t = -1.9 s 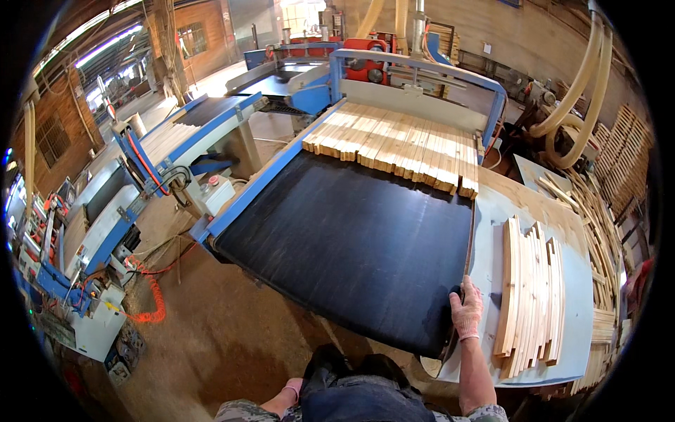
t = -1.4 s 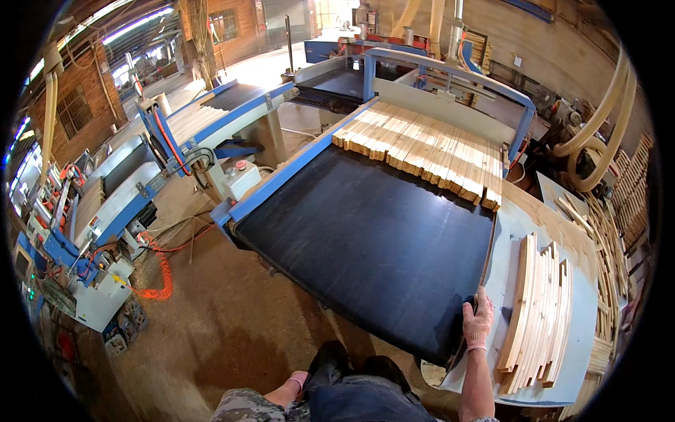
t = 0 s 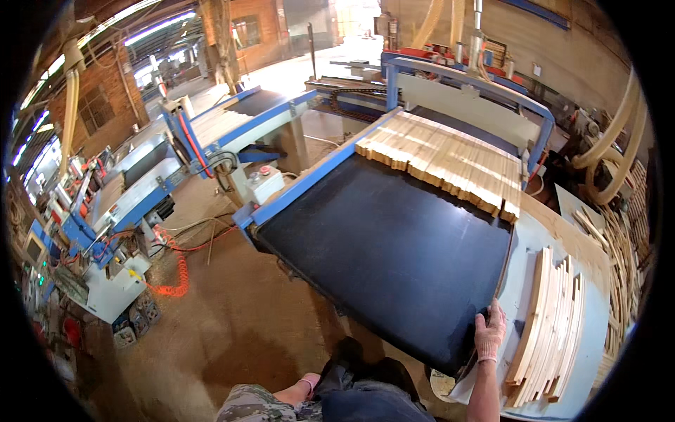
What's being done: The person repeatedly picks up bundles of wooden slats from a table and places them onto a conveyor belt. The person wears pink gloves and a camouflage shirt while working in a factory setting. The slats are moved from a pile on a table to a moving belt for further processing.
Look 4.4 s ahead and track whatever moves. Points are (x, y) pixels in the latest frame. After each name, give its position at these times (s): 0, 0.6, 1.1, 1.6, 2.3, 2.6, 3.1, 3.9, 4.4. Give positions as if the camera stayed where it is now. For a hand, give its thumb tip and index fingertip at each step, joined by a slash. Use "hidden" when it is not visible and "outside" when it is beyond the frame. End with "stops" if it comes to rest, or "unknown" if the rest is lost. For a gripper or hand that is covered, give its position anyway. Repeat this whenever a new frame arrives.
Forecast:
bundle of wooden slats: (547, 326) (547, 326) (547, 326) (547, 326) (535, 305) (462, 263) (338, 206) (385, 197) hidden
left hand: (321, 389)/(316, 387) (326, 387)/(322, 388) (312, 299)/(318, 296) (418, 308)/(424, 297) (494, 346)/(491, 315) (410, 291)/(401, 260) (266, 328)/(265, 328) (381, 362)/(375, 363) outside/(428, 418)
right hand: (480, 318)/(496, 300) (477, 318)/(492, 299) (463, 306)/(479, 288) (549, 313)/(570, 304) (547, 336)/(545, 348) (479, 301)/(482, 302) (359, 228)/(370, 239) outside outside

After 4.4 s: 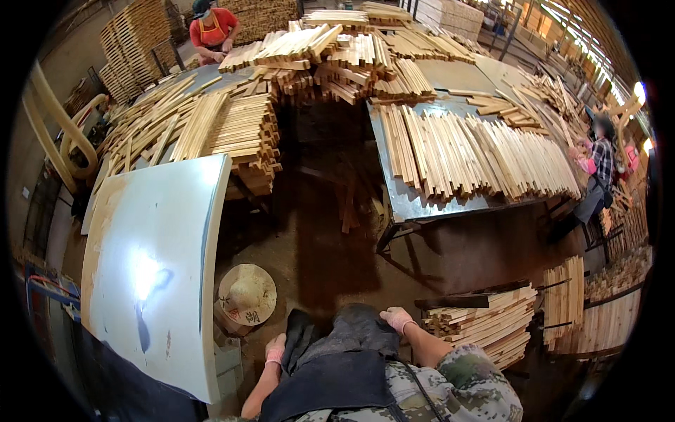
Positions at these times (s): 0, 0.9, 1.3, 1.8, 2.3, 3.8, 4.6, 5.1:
wide bundle of wooden slats: (295, 45) (295, 45) (295, 45) (295, 43) (299, 46) (298, 40) (198, 98) (171, 235)
left hand: (284, 336)/(283, 338) (293, 151)/(294, 151) (267, 110)/(268, 113) (259, 62)/(250, 61) (268, 56)/(260, 63) (276, 50)/(273, 54) (193, 128)/(176, 146) (184, 272)/(180, 295)
right hand: (382, 313)/(386, 316) (354, 177)/(355, 182) (320, 66)/(333, 66) (315, 55)/(332, 54) (316, 53)/(333, 52) (322, 46)/(331, 43) (246, 80)/(233, 80) (205, 188)/(191, 188)

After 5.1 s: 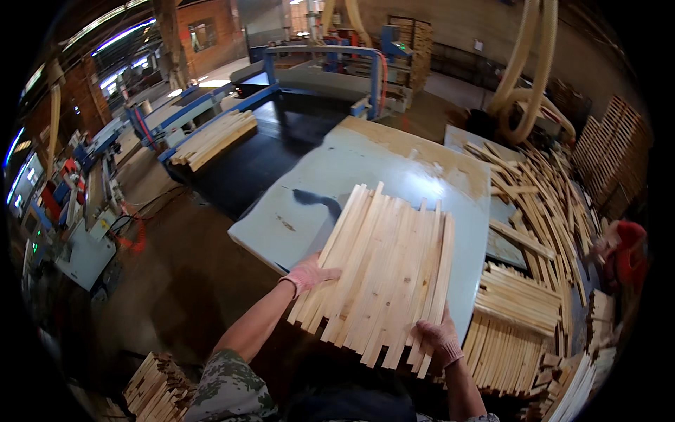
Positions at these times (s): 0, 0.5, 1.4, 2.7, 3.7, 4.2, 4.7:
wide bundle of wooden slats: (378, 274) (355, 226) (258, 155) hidden hidden hidden hidden
left hand: (342, 275)/(333, 257) (334, 217)/(318, 204) (241, 162)/(233, 151) (302, 286)/(315, 291) (439, 421)/(440, 421) (511, 409)/(513, 400) (542, 407)/(542, 394)
right hand: (420, 324)/(436, 301) (400, 275)/(414, 257) (264, 180)/(286, 178) (295, 336)/(303, 338) outside unknown

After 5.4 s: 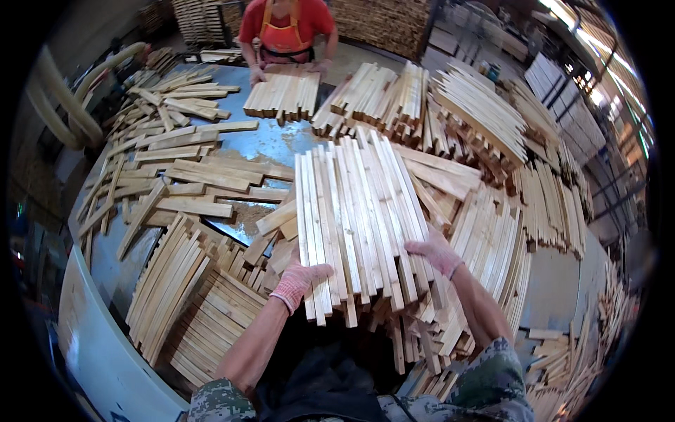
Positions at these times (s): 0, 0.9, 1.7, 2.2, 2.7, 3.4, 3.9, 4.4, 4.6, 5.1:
bundle of pale wooden slats: (361, 224) (151, 350) (121, 413) (103, 405) (101, 407) stops
left hand: (332, 269)/(315, 244) (184, 417)/(148, 387) outside outside unknown
right hand: (408, 245)/(410, 225) (215, 381)/(199, 343) (130, 412)/(122, 393) (110, 405)/(105, 387) (109, 400)/(107, 384) unknown

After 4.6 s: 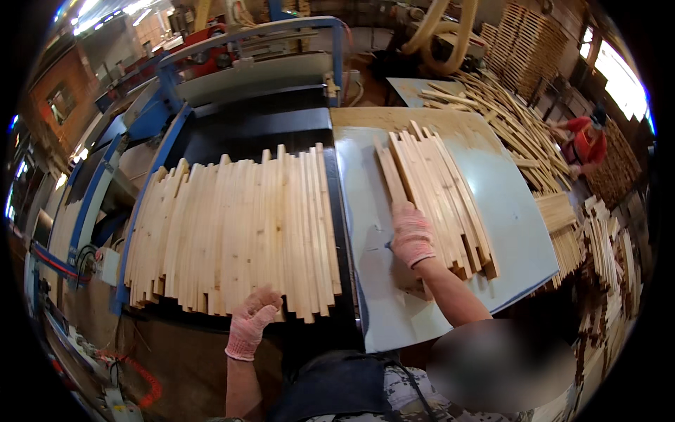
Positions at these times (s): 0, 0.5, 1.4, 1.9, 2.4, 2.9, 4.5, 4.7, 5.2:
pair of wooden slats: (402, 211) (350, 220) (333, 114) (333, 114) (333, 114) (333, 114) hidden hidden hidden
left hand: (273, 307)/(269, 286) (221, 321)/(217, 303) (114, 267)/(95, 261) (112, 275)/(104, 268) (242, 366)/(242, 364) (250, 379)/(250, 378) (265, 349)/(270, 353) stops
right hand: (401, 230)/(400, 207) (337, 219)/(354, 194) (374, 215)/(383, 203) (356, 216)/(360, 209) (364, 215)/(370, 208) (363, 219)/(378, 205) (362, 212)/(381, 199) (356, 213)/(375, 202) (363, 211)/(379, 199)

